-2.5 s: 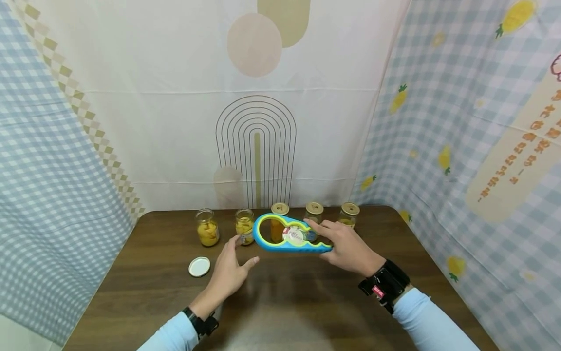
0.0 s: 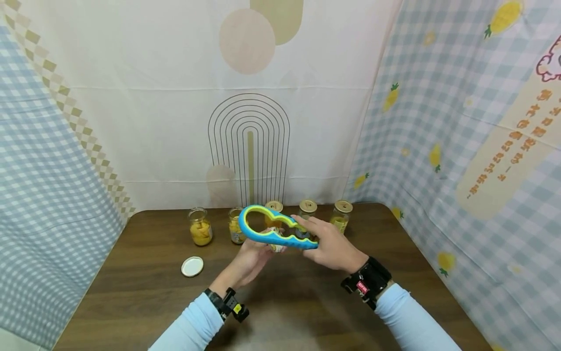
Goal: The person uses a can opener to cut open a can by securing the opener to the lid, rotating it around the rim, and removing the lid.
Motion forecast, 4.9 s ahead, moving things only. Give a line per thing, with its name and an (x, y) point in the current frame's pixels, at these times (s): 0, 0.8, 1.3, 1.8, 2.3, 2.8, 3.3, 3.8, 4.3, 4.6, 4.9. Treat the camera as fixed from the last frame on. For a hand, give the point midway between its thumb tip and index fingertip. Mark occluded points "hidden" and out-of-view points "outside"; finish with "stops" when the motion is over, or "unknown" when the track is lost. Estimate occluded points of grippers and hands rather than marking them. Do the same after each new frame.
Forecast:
blue and green jar opener: (277, 228) (300, 220) (299, 219) (298, 218) (293, 222) (294, 223) (304, 218) (316, 218) stops
white printed jar lid: (276, 241) (244, 262) (246, 285) (244, 276) (239, 263) stops
left hand: (281, 233) (255, 258) (256, 286) (252, 277) (248, 264) (246, 262) (235, 260) (227, 272) (242, 265) (265, 243) (273, 223)
right hand: (300, 232) (319, 226) (319, 226) (317, 226) (313, 228) (314, 229) (324, 224) (334, 225) stops

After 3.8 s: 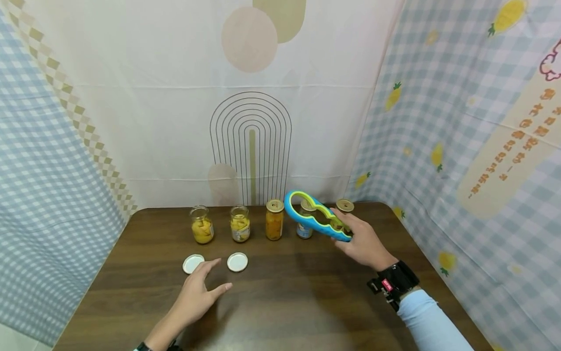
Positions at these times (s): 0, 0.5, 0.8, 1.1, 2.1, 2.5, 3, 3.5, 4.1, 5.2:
blue and green jar opener: (316, 216) (316, 218) (315, 217) (317, 217) (310, 218) (293, 222) (283, 233) (285, 235) (278, 242) (295, 222)
glass jar of orange fruit: (274, 223) (274, 223) (274, 223) (274, 223) (275, 223) (277, 236) (279, 252) (281, 254) (274, 262) (268, 265)
gold jar lid: (274, 206) (274, 206) (274, 206) (274, 206) (275, 209) (281, 220) (285, 233) (287, 236) (282, 242) (297, 223)
left hand: (228, 270) (243, 263) (266, 242) (274, 222) (284, 221) (286, 233) (291, 244) (291, 246) (288, 254) (276, 260)
right hand: (334, 224) (334, 225) (334, 225) (335, 225) (328, 225) (315, 228) (305, 237) (307, 239) (303, 240) (317, 227)

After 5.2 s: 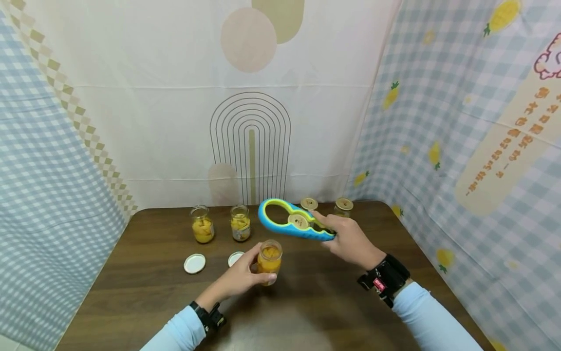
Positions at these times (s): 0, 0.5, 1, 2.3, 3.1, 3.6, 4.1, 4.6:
blue and green jar opener: (295, 220) (309, 215) (312, 213) (306, 218) (309, 222) (309, 224) (295, 235) (285, 248)
glass jar of orange fruit: (269, 262) (256, 262) (271, 247) (273, 219) stops
gold jar lid: (298, 221) (312, 216) (314, 213) (309, 219) (312, 222) (312, 225) (298, 236) (288, 249)
left hand: (277, 258) (267, 259) (278, 246) (281, 218) (267, 241) (257, 251) (276, 238) (288, 237)
right hand: (317, 225) (330, 222) (330, 221) (327, 225) (330, 229) (328, 230) (315, 239) (305, 249)

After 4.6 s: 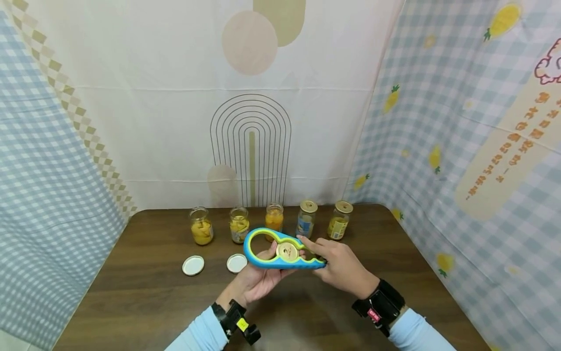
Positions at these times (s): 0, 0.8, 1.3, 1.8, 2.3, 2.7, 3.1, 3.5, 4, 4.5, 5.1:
blue and green jar opener: (284, 251) (302, 220) (318, 214) (319, 212) (319, 211) (318, 210) (314, 214) (314, 219) (318, 214) (336, 210) (336, 210)
gold jar lid: (288, 252) (278, 241) (251, 254) (267, 276) (277, 278) (275, 264) stops
left hand: (287, 240) (282, 244) (261, 251) (277, 273) (283, 280) (282, 267) (282, 265) (283, 262) (275, 266) (258, 272) (282, 260)
right hand: (305, 252) (325, 228) (337, 222) (337, 221) (337, 219) (336, 220) (333, 223) (333, 228) (336, 222) (352, 220) (352, 221)

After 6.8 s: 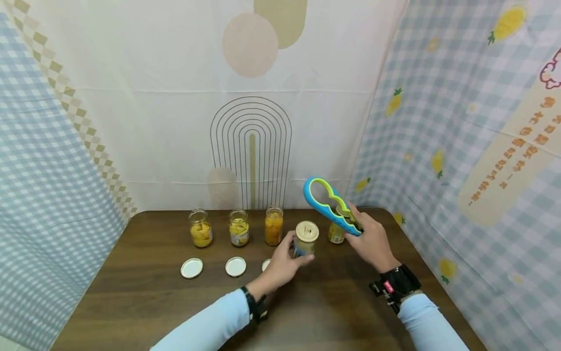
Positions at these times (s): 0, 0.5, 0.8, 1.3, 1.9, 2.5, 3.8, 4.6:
blue and green jar opener: (331, 207) (328, 208) (310, 220) (288, 245) (287, 249) (290, 263) (326, 224) (330, 218)
glass jar with blue label: (303, 246) (282, 268) (281, 263) (286, 264) (285, 268) (285, 287) (270, 273) (299, 252)
gold jar lid: (307, 231) (289, 256) (288, 250) (292, 247) (291, 249) (293, 262) (329, 225) (334, 220)
left hand: (311, 242) (291, 264) (290, 260) (291, 258) (293, 261) (292, 273) (277, 271) (306, 249)
right hand: (349, 218) (345, 219) (330, 229) (313, 249) (312, 253) (313, 257) (347, 232) (352, 226)

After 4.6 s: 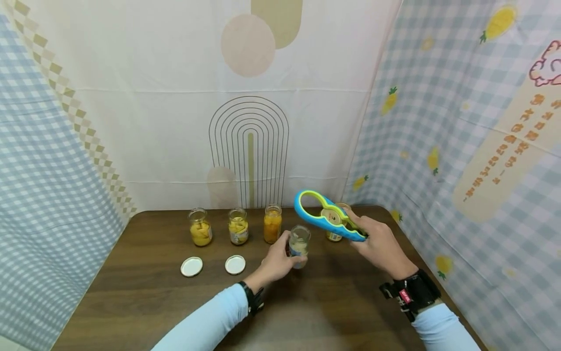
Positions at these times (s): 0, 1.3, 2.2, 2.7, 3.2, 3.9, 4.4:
blue and green jar opener: (328, 215) (328, 216) (327, 216) (327, 219) (323, 221) (299, 245) (299, 243)
glass jar with blue label: (298, 248) (304, 225) stops
gold jar lid: (331, 216) (332, 217) (331, 217) (330, 220) (326, 222) (302, 246) (302, 247)
left hand: (304, 247) (308, 224) (305, 236) (286, 264) (287, 255) (303, 233) (301, 235)
right hand: (349, 223) (348, 222) (348, 224) (348, 227) (344, 229) (319, 248) (322, 246)

